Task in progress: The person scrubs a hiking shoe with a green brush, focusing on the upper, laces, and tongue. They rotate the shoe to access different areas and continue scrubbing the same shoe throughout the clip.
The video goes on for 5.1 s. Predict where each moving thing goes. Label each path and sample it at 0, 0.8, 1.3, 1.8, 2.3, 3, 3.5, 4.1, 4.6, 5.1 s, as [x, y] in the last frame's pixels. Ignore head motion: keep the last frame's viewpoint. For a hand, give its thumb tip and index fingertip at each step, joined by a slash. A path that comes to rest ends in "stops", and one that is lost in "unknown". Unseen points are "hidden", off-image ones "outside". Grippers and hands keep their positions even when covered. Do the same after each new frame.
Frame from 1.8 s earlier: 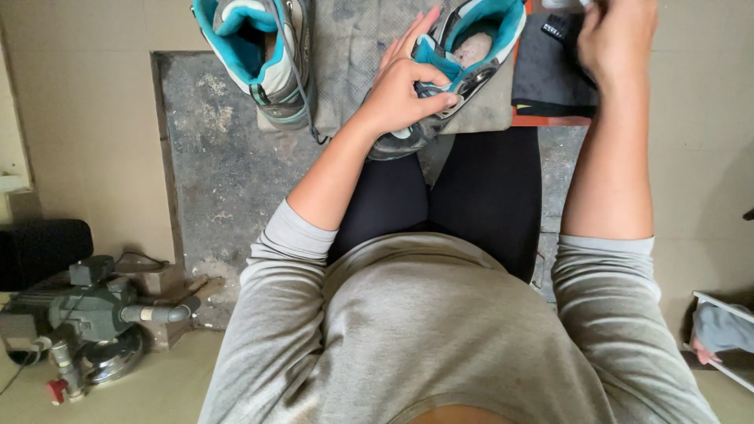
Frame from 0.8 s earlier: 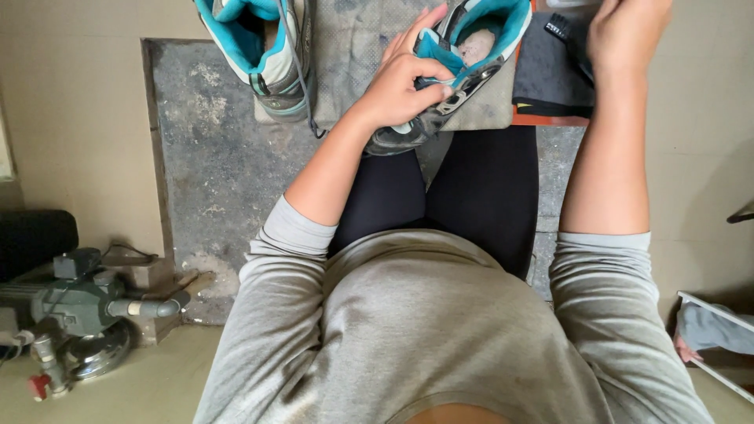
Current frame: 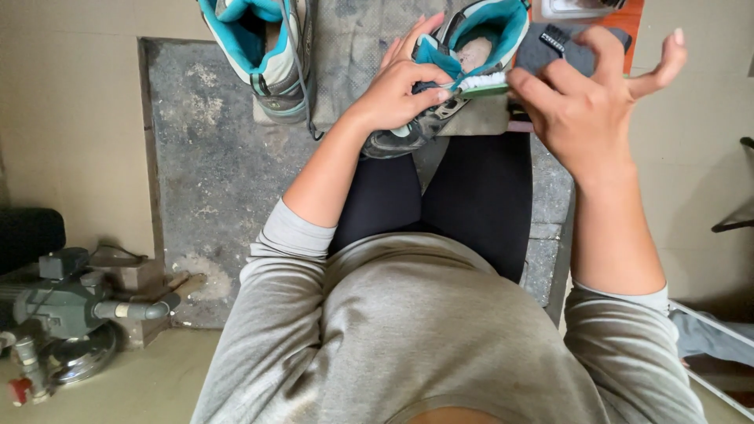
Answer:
grey and teal hiking shoe: [448, 73] [448, 73] [453, 66] [447, 59] [434, 58] [429, 49] [429, 48] [426, 43] stops
green scrub brush: [501, 85] [497, 92] [491, 103] [488, 76] [501, 34] [473, 43] [470, 35] [475, 30] [468, 46] [463, 27]
left hand: [449, 94]/[453, 100] [449, 74]/[438, 101] [454, 77]/[451, 95] [450, 46]/[408, 66] [438, 35]/[392, 58] [414, 20]/[415, 46] [414, 22]/[418, 48] [409, 17]/[420, 36] [406, 15]/[417, 34] [403, 13]/[411, 36]
right hand: [528, 68]/[518, 75] [482, 90]/[523, 105] [469, 99]/[509, 108] [468, 71]/[501, 76] [467, 47]/[509, 38] [445, 42]/[491, 27] [439, 23]/[489, 21] [449, 22]/[491, 22] [440, 36]/[475, 23] [434, 25]/[467, 24]

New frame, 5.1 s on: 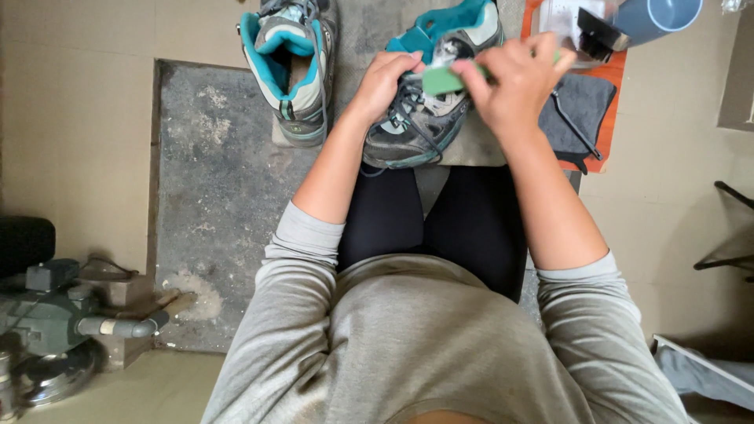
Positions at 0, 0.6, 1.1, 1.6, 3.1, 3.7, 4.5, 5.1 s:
green scrub brush: [474, 73] [466, 86] [477, 87] [457, 110] [492, 96] [476, 100] [480, 97] [496, 92]
left hand: [419, 58]/[424, 77] [419, 56]/[424, 76] [421, 56]/[432, 74] [429, 57]/[407, 79] [444, 62]/[416, 89] [444, 59]/[417, 87] [447, 64]/[418, 91] [446, 64]/[422, 91]
right hand: [449, 70]/[477, 71] [447, 74]/[479, 79] [456, 74]/[498, 81] [442, 95]/[482, 100] [448, 98]/[501, 97] [432, 103]/[484, 98] [441, 97]/[486, 99] [465, 94]/[502, 97]

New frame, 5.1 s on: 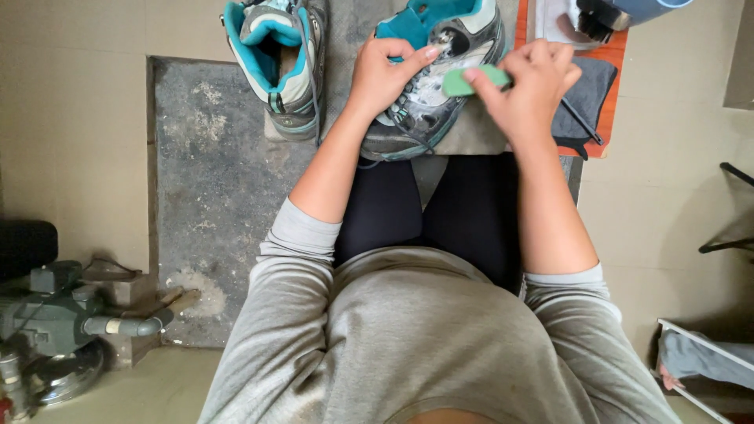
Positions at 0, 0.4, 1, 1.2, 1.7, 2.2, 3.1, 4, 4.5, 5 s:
green scrub brush: [491, 78] [488, 81] [476, 74] [506, 51] [511, 54] [501, 56] [525, 46] [485, 66] [509, 55] [493, 58]
left hand: [438, 51]/[415, 79] [433, 45]/[411, 75] [432, 46]/[408, 76] [435, 45]/[410, 77] [436, 48]/[411, 79] [430, 41]/[404, 75] [429, 44]/[403, 75] [429, 41]/[399, 73] stops
right hand: [459, 81]/[497, 83] [476, 60]/[508, 72] [460, 63]/[494, 64] [476, 53]/[508, 54] [490, 43]/[518, 61] [476, 46]/[502, 58] [495, 30]/[522, 51] [468, 47]/[493, 64] [480, 37]/[503, 57] [477, 40]/[501, 59]

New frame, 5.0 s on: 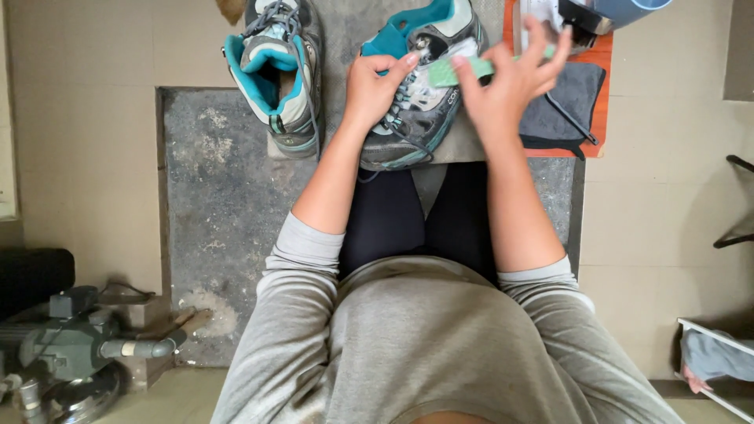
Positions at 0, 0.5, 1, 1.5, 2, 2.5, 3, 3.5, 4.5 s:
green scrub brush: [479, 67] [475, 69] [488, 64] [465, 93] [499, 71] [436, 133] [445, 111] [468, 78] [436, 81]
left hand: [417, 53]/[388, 86] [415, 51]/[386, 84] [416, 51]/[386, 84] [419, 54]/[394, 89] [419, 55]/[402, 88] [415, 51]/[393, 84] [420, 58]/[408, 88] [419, 59]/[412, 85] [407, 49]/[379, 80]
right hand: [462, 51]/[487, 68] [446, 59]/[474, 69] [467, 48]/[492, 66] [442, 84]/[473, 88] [467, 65]/[497, 79] [421, 141]/[429, 106] [437, 118]/[439, 92] [439, 94]/[437, 69] [418, 93]/[410, 71]

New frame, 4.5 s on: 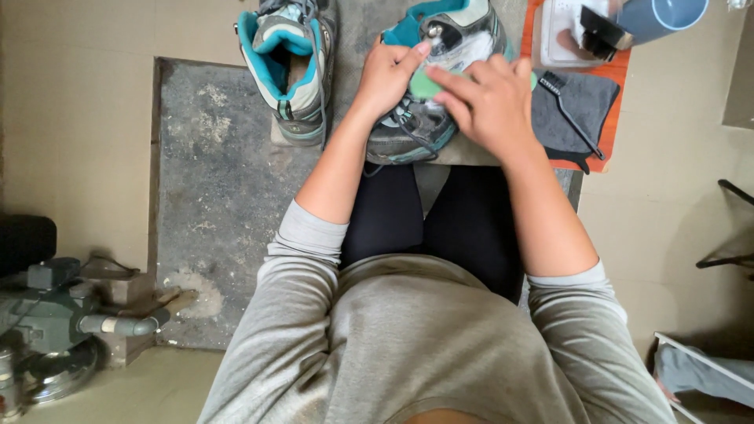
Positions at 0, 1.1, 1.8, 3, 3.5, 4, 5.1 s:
grey and teal hiking shoe: [436, 78] [436, 79] [441, 83] stops
green scrub brush: [457, 82] [460, 81] [450, 122] [452, 107] [460, 106] [491, 82] [502, 77]
left hand: [428, 46]/[396, 75] [431, 51]/[400, 81] [437, 57]/[403, 84] stops
right hand: [436, 93]/[431, 69] [443, 92]/[436, 69] [437, 119]/[436, 98] [443, 112]/[448, 89] [447, 110]/[450, 86] [454, 96]/[454, 77] [464, 87]/[466, 66]

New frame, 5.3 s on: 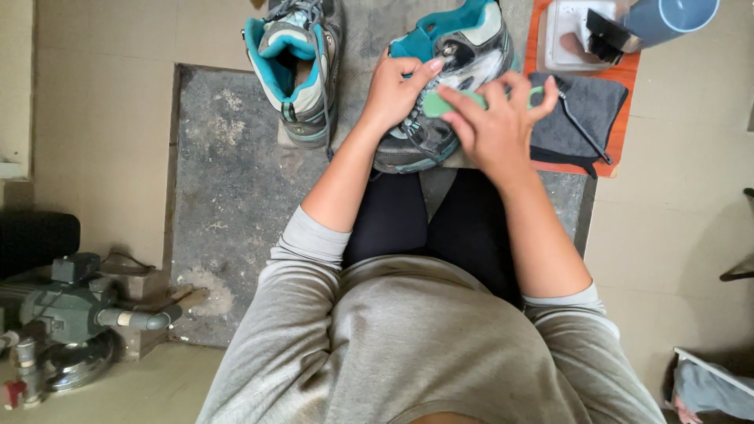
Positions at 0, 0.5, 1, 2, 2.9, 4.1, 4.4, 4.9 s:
grey and teal hiking shoe: [444, 85] [444, 85] [446, 87] [459, 101] [472, 112] [451, 115] [449, 111] [448, 109]
green scrub brush: [474, 101] [514, 80] [513, 83] [561, 109] [535, 157] [583, 36] [600, 39] [594, 43]
left hand: [440, 60]/[410, 90] [441, 62]/[410, 90] [442, 63]/[409, 91] [466, 96]/[454, 109] [491, 115]/[463, 109] [501, 134]/[476, 92] [502, 132]/[482, 80] [496, 129]/[467, 88]
right hand: [448, 105]/[452, 81] [489, 80]/[503, 69] [488, 86]/[500, 71] [572, 115]/[560, 101] [522, 165]/[530, 154] [583, 45]/[593, 49] [608, 53]/[606, 35] [605, 56]/[597, 38]

